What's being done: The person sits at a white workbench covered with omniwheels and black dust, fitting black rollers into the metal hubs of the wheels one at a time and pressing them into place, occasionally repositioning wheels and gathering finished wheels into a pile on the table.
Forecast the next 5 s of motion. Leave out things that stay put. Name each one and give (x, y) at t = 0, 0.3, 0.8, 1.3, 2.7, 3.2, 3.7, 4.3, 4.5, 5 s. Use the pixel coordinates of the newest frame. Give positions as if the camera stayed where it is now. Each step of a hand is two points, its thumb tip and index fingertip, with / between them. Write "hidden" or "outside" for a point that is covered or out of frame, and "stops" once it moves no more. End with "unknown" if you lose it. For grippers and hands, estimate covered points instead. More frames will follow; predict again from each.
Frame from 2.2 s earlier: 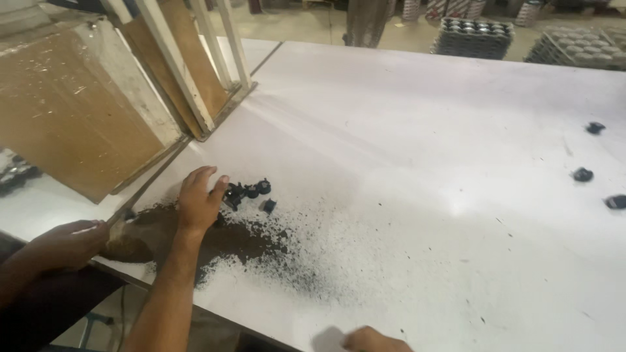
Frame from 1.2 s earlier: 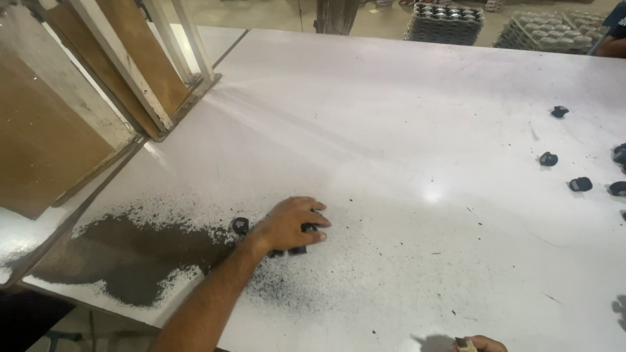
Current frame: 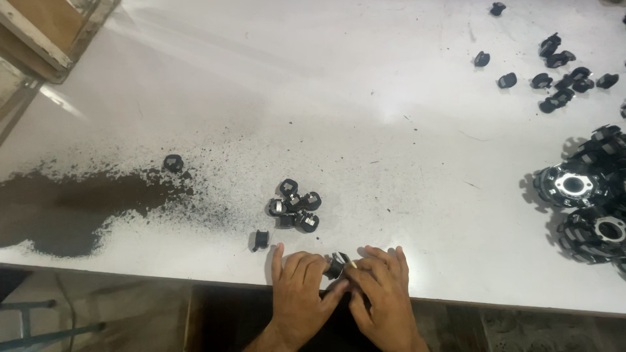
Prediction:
black spool-shaped roller: (335, 266) (336, 263) (342, 269) (337, 275) (338, 281) (337, 280) (337, 277) (335, 288) stops
small knife with pale handle: (347, 262) (352, 250) (348, 249) (351, 261) (346, 303) (341, 295) (360, 264) (343, 268) stops
left hand: (340, 283)/(325, 264) (327, 286)/(330, 268) (325, 274)/(337, 254) (325, 289)/(329, 274) (329, 288)/(327, 281) (329, 288)/(327, 284) (318, 287)/(319, 259) (322, 291)/(324, 284) (319, 291)/(319, 283) (321, 284)/(317, 277)
right hand: (355, 291)/(348, 269) (336, 283)/(349, 256) (335, 276)/(344, 254) (332, 288)/(343, 265) (341, 304)/(346, 298) (340, 304)/(343, 302) (353, 291)/(351, 271) (335, 301)/(338, 279) stops

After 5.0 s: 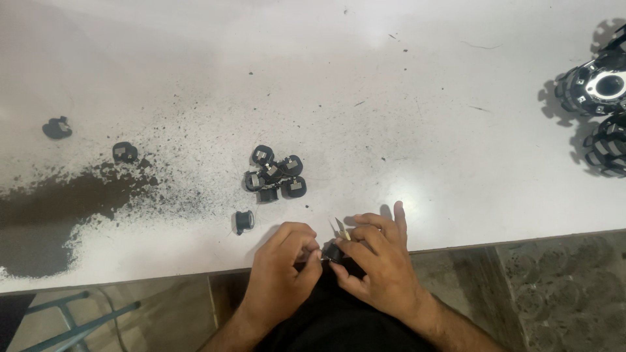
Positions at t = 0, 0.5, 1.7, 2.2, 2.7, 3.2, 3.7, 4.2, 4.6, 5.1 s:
black spool-shaped roller: (332, 252) (335, 248) (426, 163) stops
black spool-shaped roller: (244, 221) (244, 221) (246, 219) (322, 247) (325, 244) (321, 245) stops
small knife with pale handle: (343, 232) (344, 263) (392, 223) (335, 229) (338, 227) (339, 261) (335, 264) (337, 268) (330, 267) (344, 248)
left hand: (319, 255)/(313, 249) (322, 260)/(315, 256) (263, 227)/(237, 210) (330, 263)/(316, 257) (311, 258)/(309, 248) (315, 262)/(310, 258) (316, 262)/(313, 260) (314, 259)/(310, 253) (312, 261)/(311, 256) (309, 259)/(300, 241)
right hand: (335, 269)/(339, 245) (344, 275)/(347, 268) (397, 230)/(396, 225) (338, 261)/(332, 240) (329, 259)/(334, 235) (338, 271)/(338, 265) (332, 268)/(333, 264) (333, 270)/(333, 268) (330, 272)/(331, 272) (342, 260)/(333, 254)

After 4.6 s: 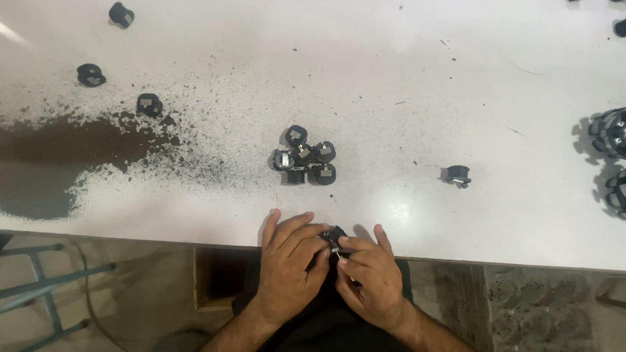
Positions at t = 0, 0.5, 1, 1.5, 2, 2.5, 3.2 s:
black spool-shaped roller: (335, 237) (336, 235) (336, 242) (337, 241) (341, 242) (345, 243) (403, 191)
small knife with pale handle: (342, 260) (363, 244) (347, 224) (344, 223) (364, 237) (356, 267) (408, 215)
left hand: (325, 251)/(326, 246) (324, 249)/(319, 229) (320, 246)/(320, 237) (328, 250)/(328, 244) (327, 250)/(321, 245) (331, 252)/(326, 250) (331, 199)/(301, 186)
right hand: (340, 265)/(343, 265) (358, 255)/(352, 248) (336, 258)/(340, 232) (333, 260)/(338, 234) (348, 261)/(354, 243) (351, 270)/(353, 263) (403, 227)/(404, 216)

